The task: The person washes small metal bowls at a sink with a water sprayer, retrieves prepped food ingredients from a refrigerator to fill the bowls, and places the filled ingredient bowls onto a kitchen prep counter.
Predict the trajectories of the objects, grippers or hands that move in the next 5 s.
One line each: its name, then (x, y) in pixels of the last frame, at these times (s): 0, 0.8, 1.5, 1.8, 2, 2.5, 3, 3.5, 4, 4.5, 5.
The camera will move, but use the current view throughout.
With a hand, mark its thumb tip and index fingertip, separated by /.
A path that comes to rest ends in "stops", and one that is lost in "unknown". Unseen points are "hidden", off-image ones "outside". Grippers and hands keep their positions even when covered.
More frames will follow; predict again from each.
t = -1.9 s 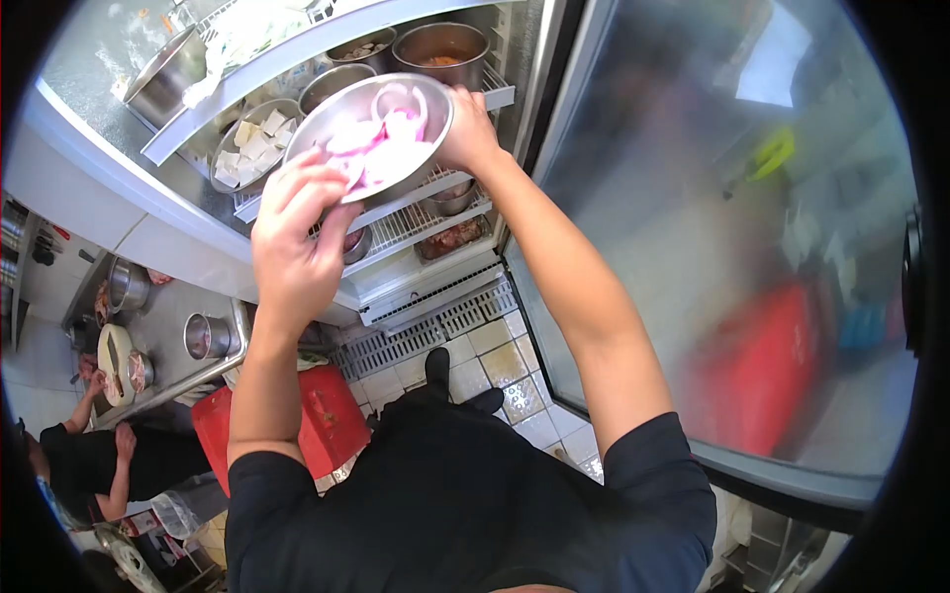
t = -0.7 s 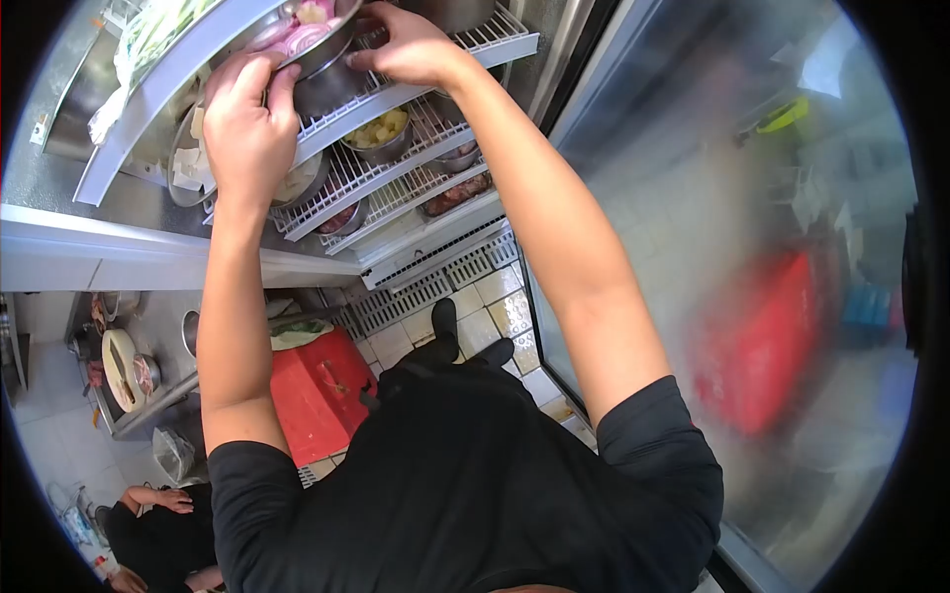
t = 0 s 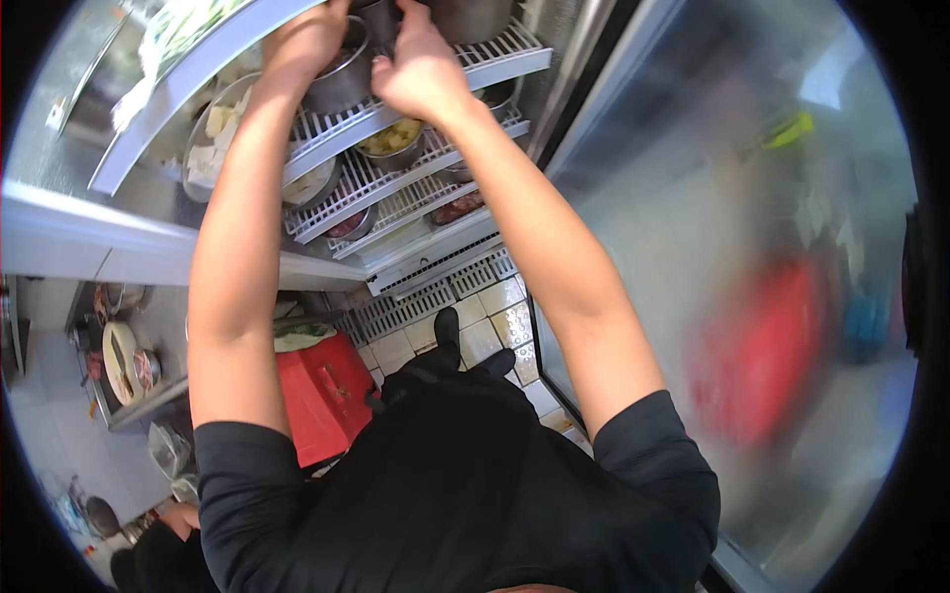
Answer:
glass refrigerator door: (735, 282) (735, 282) (637, 300) (513, 375) (305, 375) (372, 75) stops
metal cup of red chilies: hidden hidden hidden hidden hidden (583, 565) (583, 565) (583, 565) (583, 565) (592, 568) (652, 561)
left hand: outside (380, 345)/(373, 346) (325, 333)/(330, 328) (347, 361)/(360, 340) (341, 380)/(355, 345) (331, 360)/(351, 357) (373, 331)/(381, 332) (396, 346)/(389, 352) (479, 398)/(469, 398) (649, 307)/(643, 302) (727, 374)/(725, 368)
right hand: (384, 63)/(420, 5) (602, 413)/(591, 415) (514, 398)/(498, 401) (452, 380)/(435, 385) (440, 379)/(439, 385) (437, 385)/(438, 384) (494, 479)/(502, 472) (623, 578)/(634, 577) (611, 586)/outside (602, 560)/(594, 583) (666, 554)/(657, 575)

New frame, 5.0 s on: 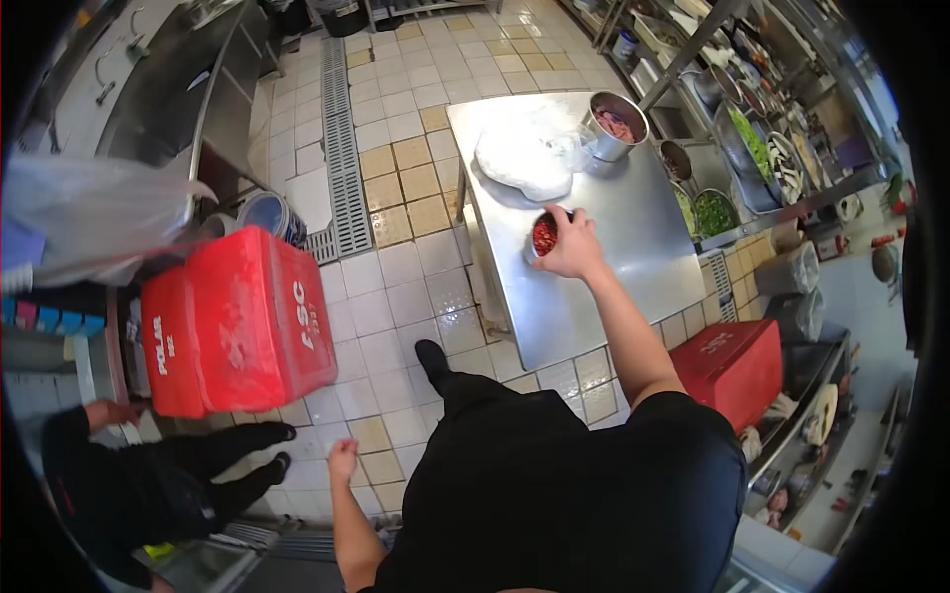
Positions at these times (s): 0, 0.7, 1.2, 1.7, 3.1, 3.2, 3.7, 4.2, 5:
metal cup of red chilies: (546, 237) (460, 86) (496, 57) outside outside outside outside outside outside
left hand: (354, 440)/(353, 442) (273, 285)/(274, 293) (339, 71)/(337, 76) (355, 40)/(353, 44) outside outside outside outside outside
right hand: (540, 265)/(549, 206) (441, 93)/(470, 71) (474, 54)/(511, 46) outside outside outside outside outside outside

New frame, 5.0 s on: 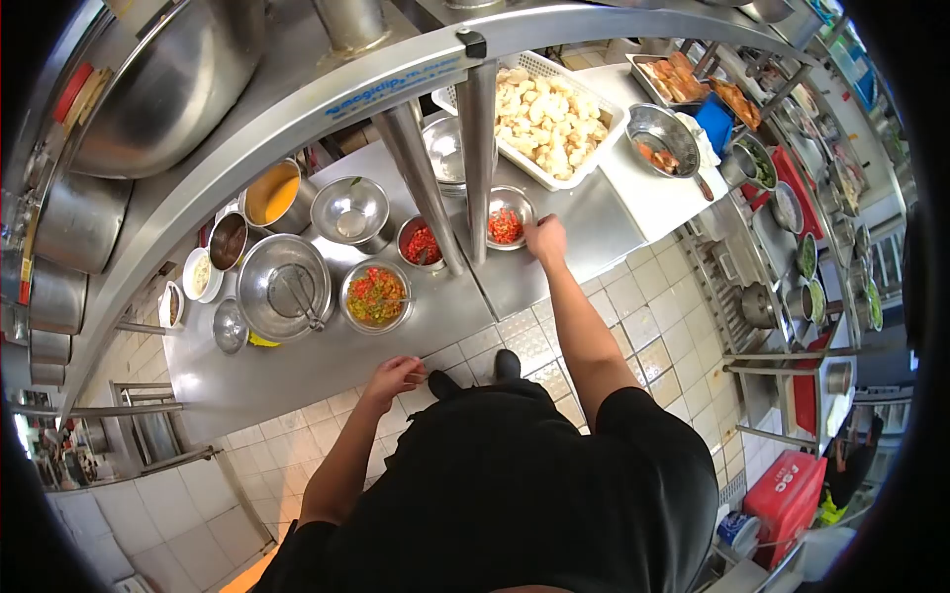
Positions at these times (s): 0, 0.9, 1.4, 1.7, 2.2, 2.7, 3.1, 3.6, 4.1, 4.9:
small metal bowl for chopped chilies: (505, 219) (486, 300) (383, 242) (402, 232) (405, 237) (373, 243) (496, 327) (525, 254) hidden hidden
small empty metal bowl: hidden (506, 218) (506, 218) (506, 218) (506, 218) (506, 218) (507, 220) (538, 217) (517, 217) (511, 220)
shallow shiny metal bowl: (350, 211) (350, 211) (350, 211) (350, 211) (350, 211) (350, 211) (350, 211) (350, 211) (350, 211) (331, 185)
left hand: (415, 358)/(421, 365) (449, 317)/(461, 319) (357, 248)/(357, 238) (399, 233)/(397, 209) (397, 243)/(408, 218) (347, 255)/(348, 249) (470, 327)/(470, 327) (505, 290)/(514, 297) (420, 357)/(430, 361) (323, 216)/(320, 212)
right hand: (528, 223)/(540, 225) (516, 280)/(521, 267) (502, 275)/(502, 276) (503, 283)/(503, 281) (512, 303)/(512, 300) (530, 309)/(528, 305) (527, 225)/(525, 229) (560, 220)/(560, 222) (545, 224)/(539, 228) (440, 326)/(440, 313)

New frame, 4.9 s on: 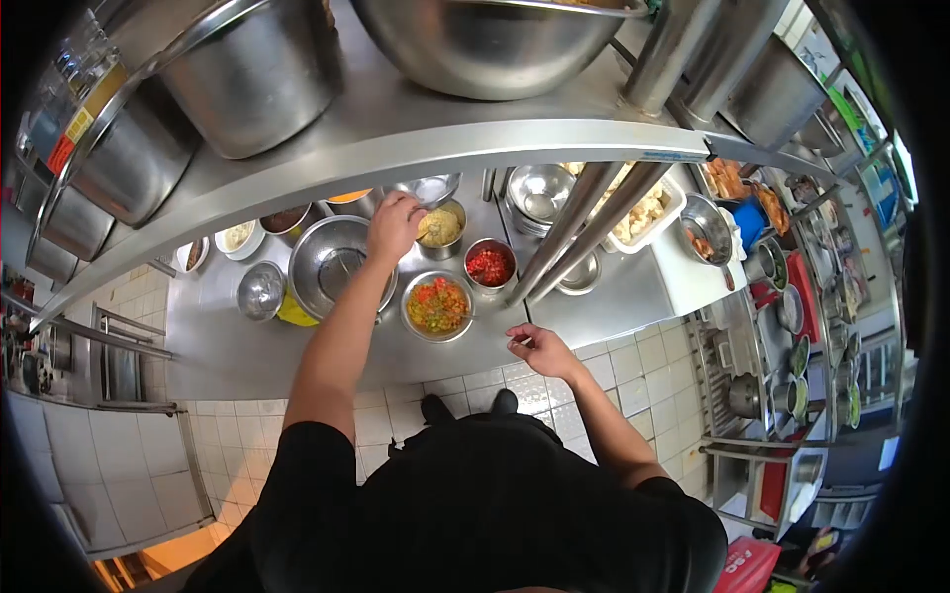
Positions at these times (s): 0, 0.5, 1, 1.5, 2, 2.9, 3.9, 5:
shallow shiny metal bowl: (427, 187) (437, 213) (437, 213) (437, 213) (437, 213) (437, 213) (437, 213) hidden
small shiny steel bowl: (261, 291) (261, 291) (261, 291) (260, 284) (391, 194) (555, 187) (552, 197) (552, 197)
left hand: (422, 213)/(418, 208) (364, 256)/(354, 241) (279, 356)/(282, 356) (249, 305)/(254, 304) (361, 200)/(366, 200) (466, 237)/(469, 240) (580, 374)/(578, 376) (621, 426)/(613, 426)
right hand: (509, 347)/(508, 335) (451, 274)/(455, 239) (432, 270)/(426, 231) (430, 327)/(427, 307) (578, 219)/(575, 232) (593, 184)/(596, 198) (639, 457)/(637, 457) (759, 463)/(762, 455)

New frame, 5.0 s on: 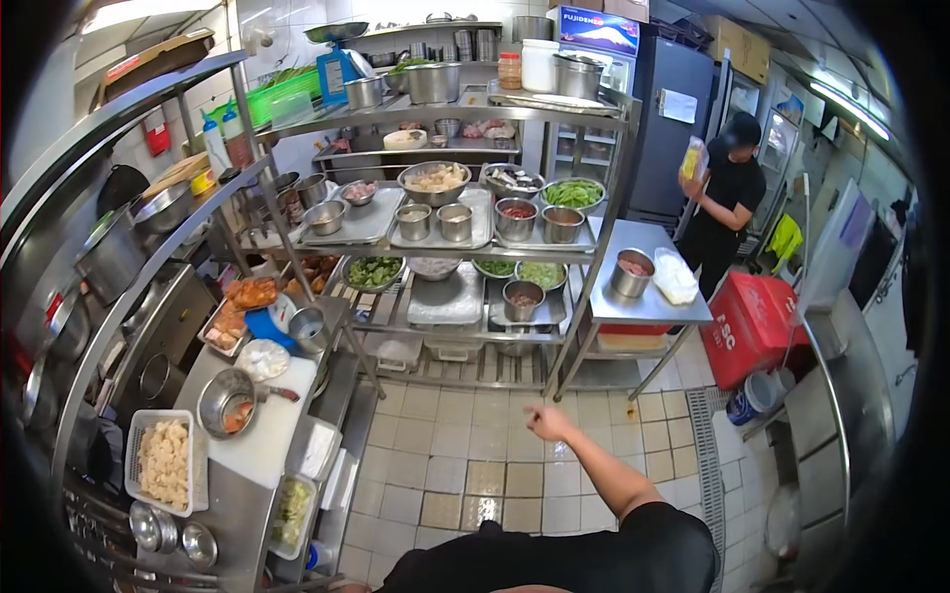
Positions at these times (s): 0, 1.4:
left hand: (366, 579)/(370, 581) (397, 375)/(394, 379)
right hand: (530, 426)/(527, 412) (576, 44)/(583, 46)

